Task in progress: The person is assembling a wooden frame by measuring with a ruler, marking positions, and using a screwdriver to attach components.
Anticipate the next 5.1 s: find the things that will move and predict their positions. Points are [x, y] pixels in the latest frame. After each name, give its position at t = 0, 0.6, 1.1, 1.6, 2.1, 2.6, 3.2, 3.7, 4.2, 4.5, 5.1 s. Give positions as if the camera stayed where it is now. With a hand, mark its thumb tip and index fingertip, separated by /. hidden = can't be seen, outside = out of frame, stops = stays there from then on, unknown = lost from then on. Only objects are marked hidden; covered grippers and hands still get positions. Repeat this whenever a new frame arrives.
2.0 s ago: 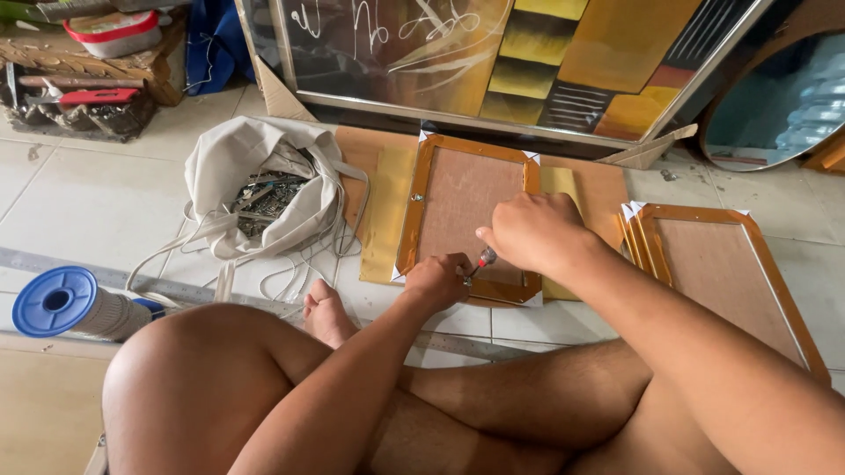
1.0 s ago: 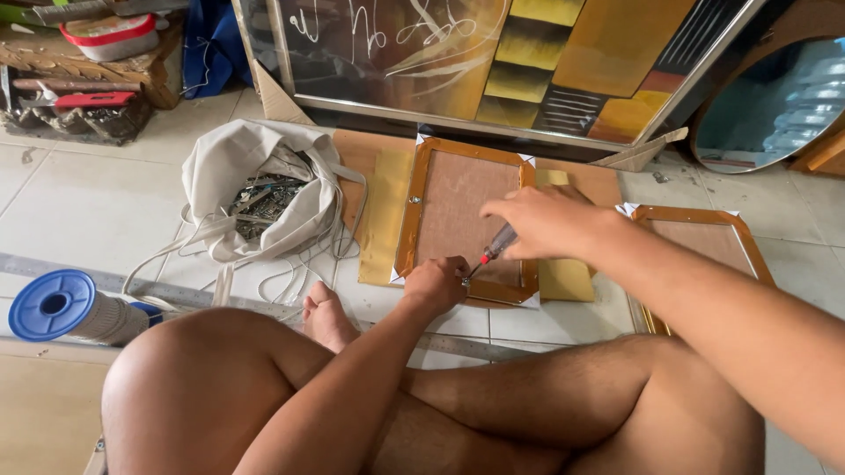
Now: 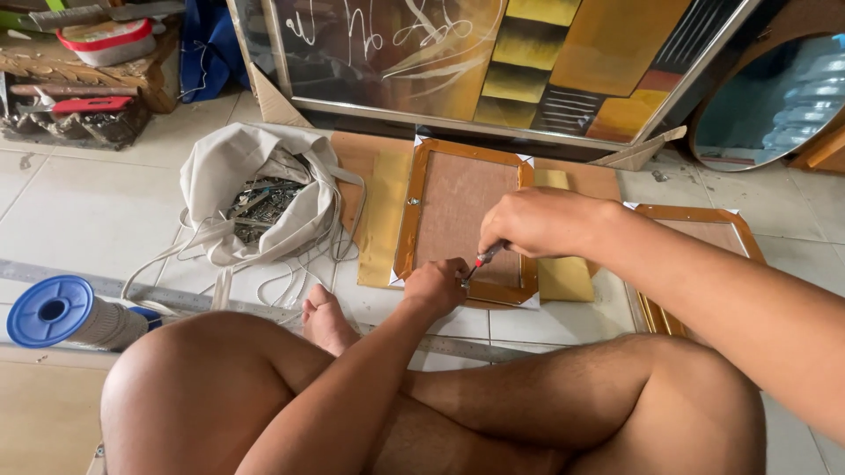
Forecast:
right hand: [509, 243]/[488, 255] [481, 245]/[504, 238] [477, 231]/[483, 245] [509, 251]/[488, 262] [491, 235]/[514, 252] [502, 239]/[495, 250] [513, 238]/[485, 253] [496, 245]/[508, 258] [477, 249]/[489, 256] [482, 249]/[502, 247] [495, 230]/[503, 253]

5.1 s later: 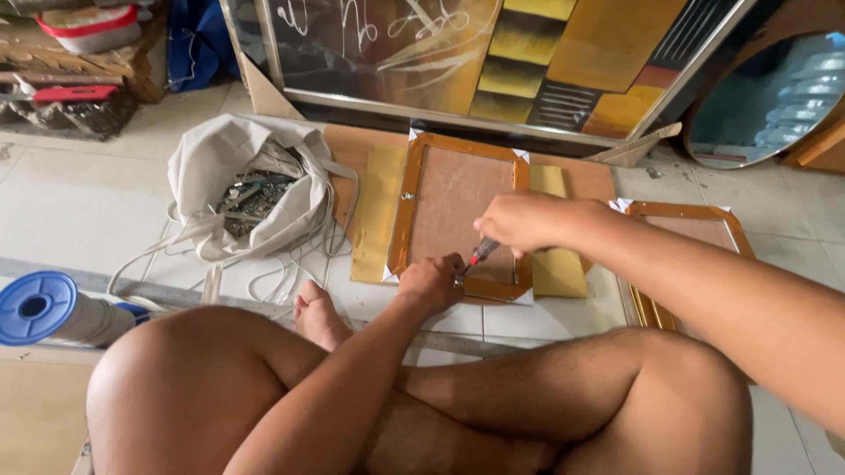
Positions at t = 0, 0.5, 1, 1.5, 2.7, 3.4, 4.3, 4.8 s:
red and gray screwdriver: [479, 253] [470, 260] [476, 254] [474, 260] [472, 258] [473, 257] [465, 264] [471, 258]
right hand: [487, 226]/[495, 249] [497, 242]/[486, 250] [484, 253]/[486, 236] [477, 244]/[489, 262] [493, 231]/[483, 249] [497, 238]/[485, 247] [461, 259]/[470, 265] [491, 238]/[490, 248]

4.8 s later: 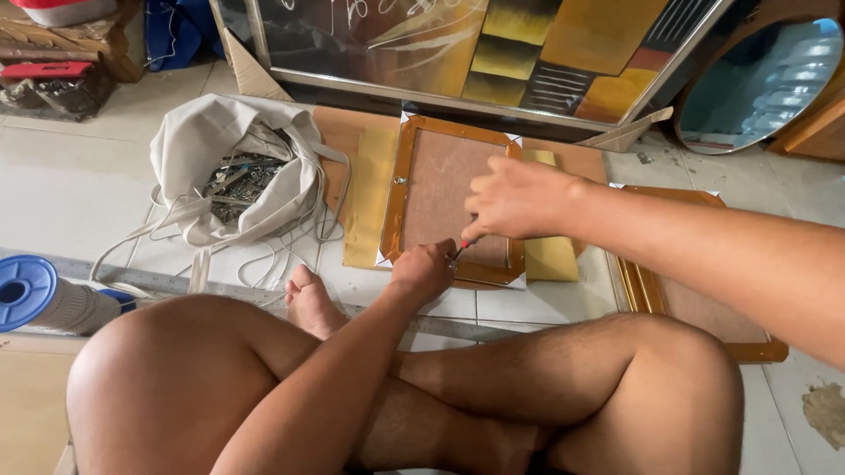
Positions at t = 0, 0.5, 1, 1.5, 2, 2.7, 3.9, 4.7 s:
red and gray screwdriver: [466, 243] [459, 247] [465, 242] [462, 255] [491, 238] [550, 241] outside outside
wooden picture frame with white corners: [457, 201] [457, 201] [457, 201] [457, 201] [457, 201] [464, 212] hidden outside
left hand: [448, 266]/[452, 260] [446, 265]/[451, 259] [448, 264]/[454, 260] [453, 266]/[457, 262] [452, 266]/[455, 257] [404, 264]/[393, 247] unknown
right hand: [486, 223]/[485, 233] [462, 240]/[469, 249] [476, 245]/[464, 243] [495, 244]/[489, 250] [496, 216]/[505, 235] [533, 275]/[536, 266] outside outside

